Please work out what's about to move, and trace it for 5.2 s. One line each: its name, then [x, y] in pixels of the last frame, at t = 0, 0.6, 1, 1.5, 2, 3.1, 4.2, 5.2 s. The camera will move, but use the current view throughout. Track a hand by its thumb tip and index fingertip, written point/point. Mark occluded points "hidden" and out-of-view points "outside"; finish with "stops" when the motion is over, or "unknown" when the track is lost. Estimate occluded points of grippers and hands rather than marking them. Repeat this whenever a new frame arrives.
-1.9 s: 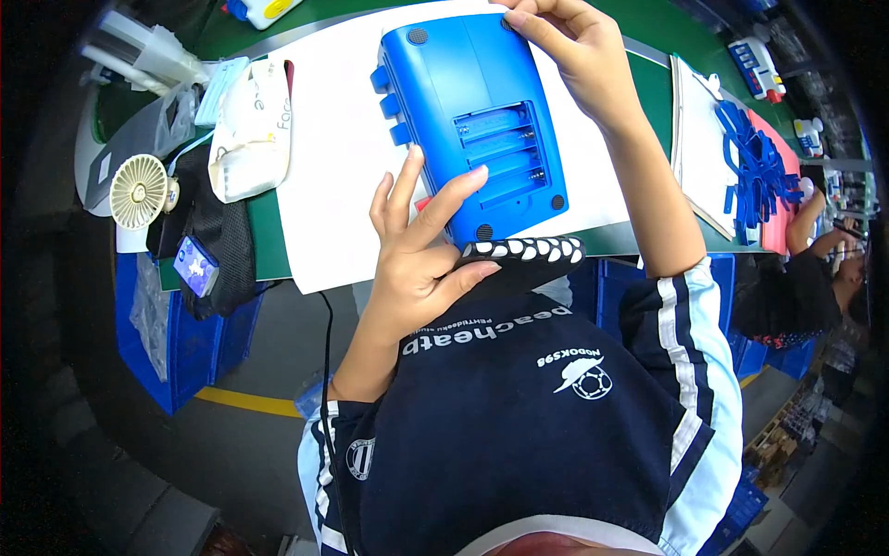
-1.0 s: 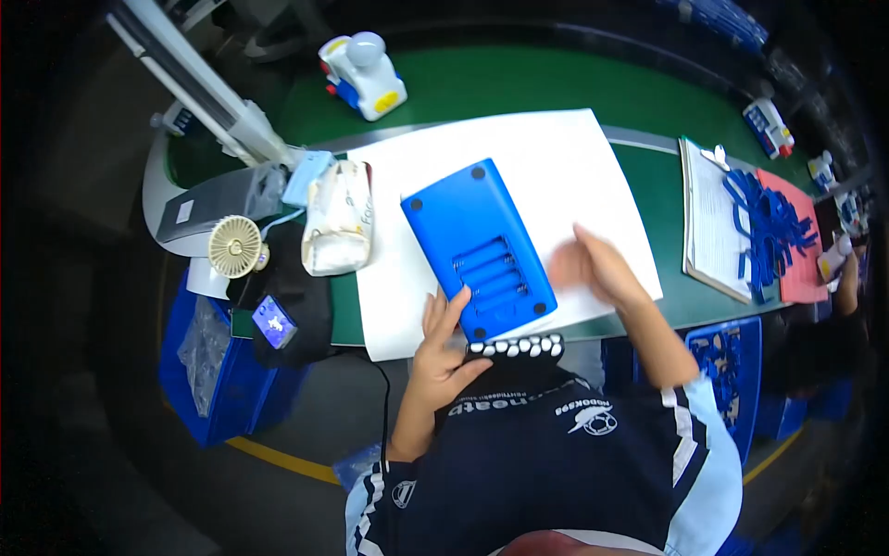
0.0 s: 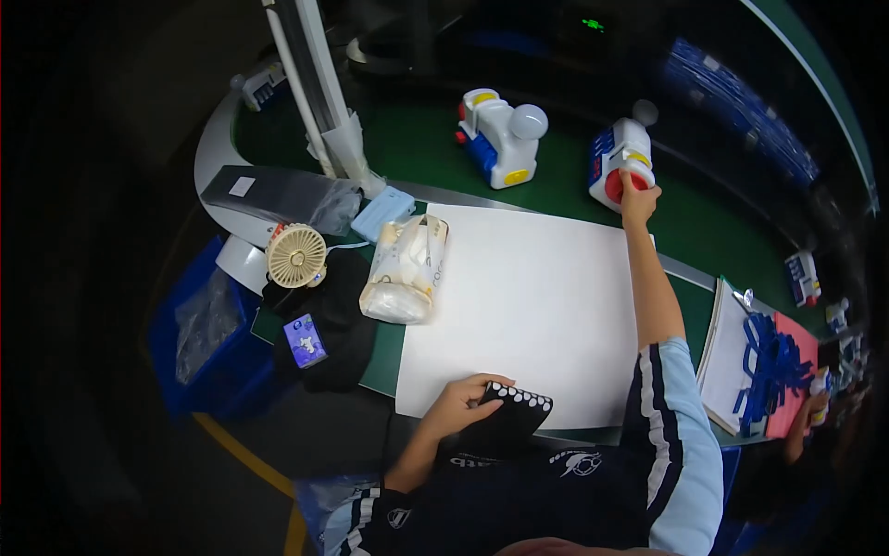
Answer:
blue and white toy train: [499, 139] [534, 170] [597, 374] [580, 359] [579, 350] [570, 353] [570, 354] hidden
black sheet of adhesive foot pads: [511, 413] [519, 416] [530, 476] [575, 444] [579, 437] [569, 442] stops
left hand: [497, 403]/[497, 407] [501, 409]/[497, 405] [501, 478]/[491, 469] [556, 448]/[532, 441] [566, 443]/[543, 434] [550, 449]/[519, 442] [550, 452]/[521, 443] unknown
right hand: [619, 168]/[651, 184] [533, 145]/[544, 104] [570, 247]/[580, 219] [570, 269]/[563, 262] [595, 452]/[614, 429] [610, 411]/[612, 410] [607, 412]/[613, 407] [588, 447]/[598, 442]

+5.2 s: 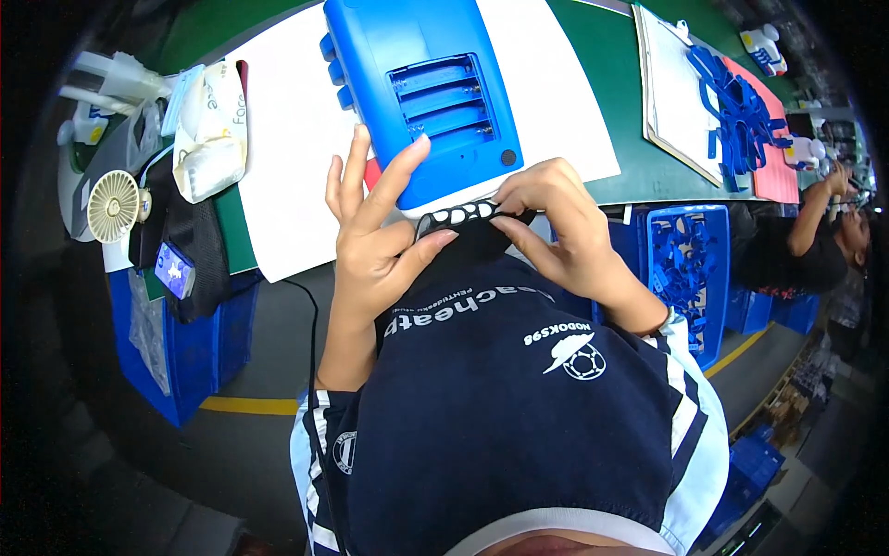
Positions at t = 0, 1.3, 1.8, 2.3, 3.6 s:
black sheet of adhesive foot pads: [472, 229] [459, 229] [456, 228] [448, 232] [473, 232]
right hand: [504, 223]/[512, 210] [438, 190]/[447, 175] [445, 200]/[444, 189] [448, 235]/[449, 212] outside

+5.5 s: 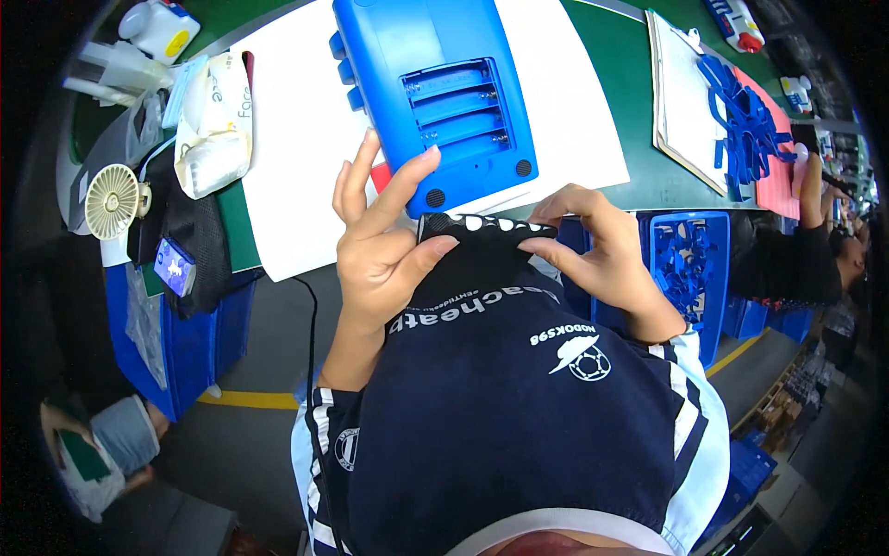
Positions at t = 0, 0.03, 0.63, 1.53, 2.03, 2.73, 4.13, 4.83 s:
blue and white toy train: [435, 97] [435, 96] [433, 98] [445, 99] [445, 102] [391, 113] outside outside
black sheet of adhesive foot pads: [486, 239] [487, 238] [485, 243] [493, 238] [495, 241] [425, 266] [379, 281] [354, 220]
left hand: [462, 249]/[416, 259] [462, 248]/[415, 260] [461, 246]/[414, 260] [473, 247]/[426, 253] [474, 253]/[429, 257] [395, 273]/[361, 286] [339, 295]/[298, 306] [309, 216]/[312, 235]
right hand: [529, 249]/[546, 218] [531, 243]/[550, 218] [579, 166]/[592, 152] outside outside [513, 157]/[448, 200] outside outside

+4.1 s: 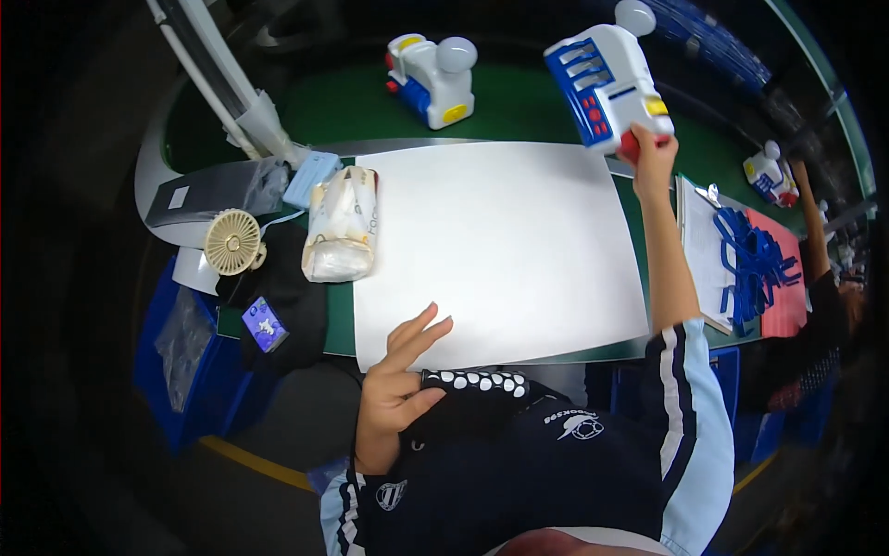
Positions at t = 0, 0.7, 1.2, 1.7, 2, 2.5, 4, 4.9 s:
blue and white toy train: [431, 82] [431, 82] [503, 137] [573, 303] [553, 302] [527, 251] [527, 266] [528, 266]
black sheet of adhesive foot pads: [475, 393] [450, 346] [467, 388] [500, 433] [554, 405] [556, 351] [555, 361] [556, 362]
left hand: [446, 397]/[406, 398] [417, 335]/[412, 349] [438, 384]/[426, 379] [470, 439]/[473, 420] [529, 413]/[524, 397] [538, 354]/[511, 361] [541, 368]/[504, 369] unknown
right hand: [632, 121]/[655, 126] [529, 81]/[558, 40] [501, 67]/[531, 19] [513, 205]/[510, 167] [498, 234]/[488, 210] [506, 170]/[493, 171] [592, 325]/[592, 322] [590, 324]/[591, 319]

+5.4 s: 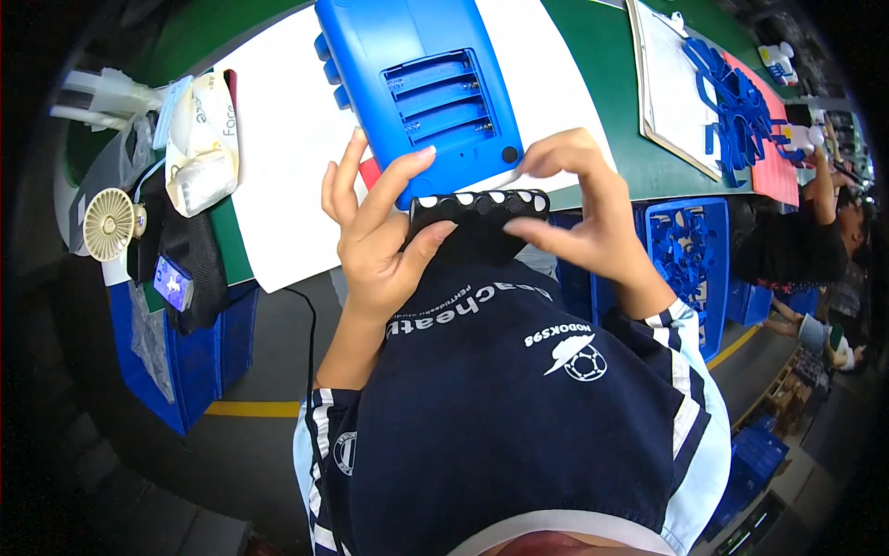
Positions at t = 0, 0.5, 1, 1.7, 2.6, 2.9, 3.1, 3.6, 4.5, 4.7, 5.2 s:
blue and white toy train: [420, 97] [418, 92] [417, 94] [425, 98] [418, 97] [418, 96] [420, 97] [428, 94] [412, 109] [413, 96] [415, 79]
left hand: [458, 229]/[415, 239] [455, 229]/[413, 244] [454, 231]/[409, 246] [462, 235]/[416, 242] [459, 234]/[418, 238] [460, 231]/[418, 238] [457, 228]/[415, 242] [468, 230]/[420, 243] [447, 221]/[416, 217] [431, 217]/[402, 224] [423, 208]/[408, 195]
right hand: [515, 214]/[535, 169] [522, 213]/[535, 195] outside outside [493, 181]/[485, 143] [498, 212]/[506, 189] [457, 83]/[467, 57] outside [360, 17]/outside [350, 32]/[355, 16] [365, 86]/[356, 35]

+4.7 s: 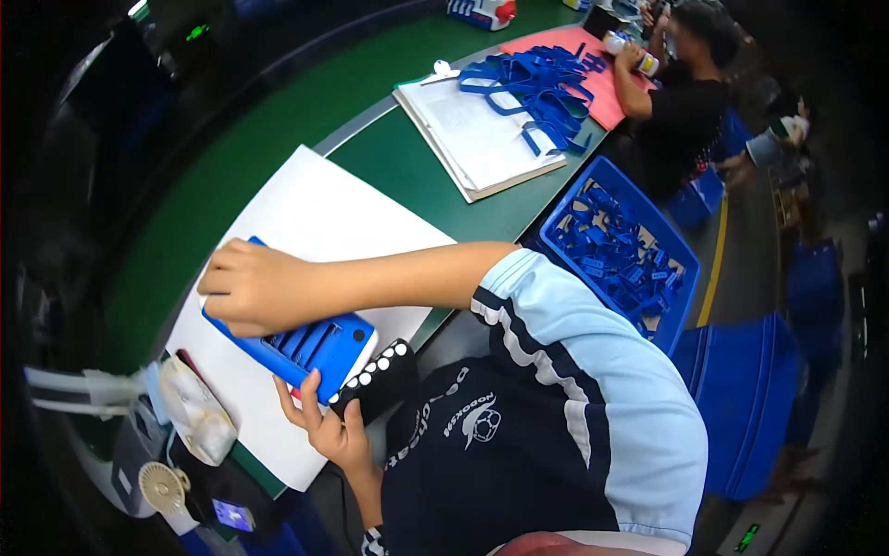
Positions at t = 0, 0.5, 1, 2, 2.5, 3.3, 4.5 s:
blue and white toy train: [292, 327] [285, 316] [278, 308] [277, 306] [278, 317] [298, 307] [275, 349]
black sheet of adhesive foot pads: [379, 381] [375, 374] [368, 397] [371, 397] [380, 385] [385, 376] [357, 438]
left hand: [352, 395]/[343, 406] [343, 393]/[334, 386] [344, 384]/[336, 379] [348, 381]/[339, 378] [355, 394]/[341, 392] [390, 380]/[369, 395] [321, 449]/[276, 406]
right hand: [229, 318]/[223, 307] [259, 349]/[232, 325] [348, 390]/[344, 379] [355, 379]/[357, 370] [350, 356]/[354, 348] [344, 365]/[345, 358] [366, 314]/[368, 356]

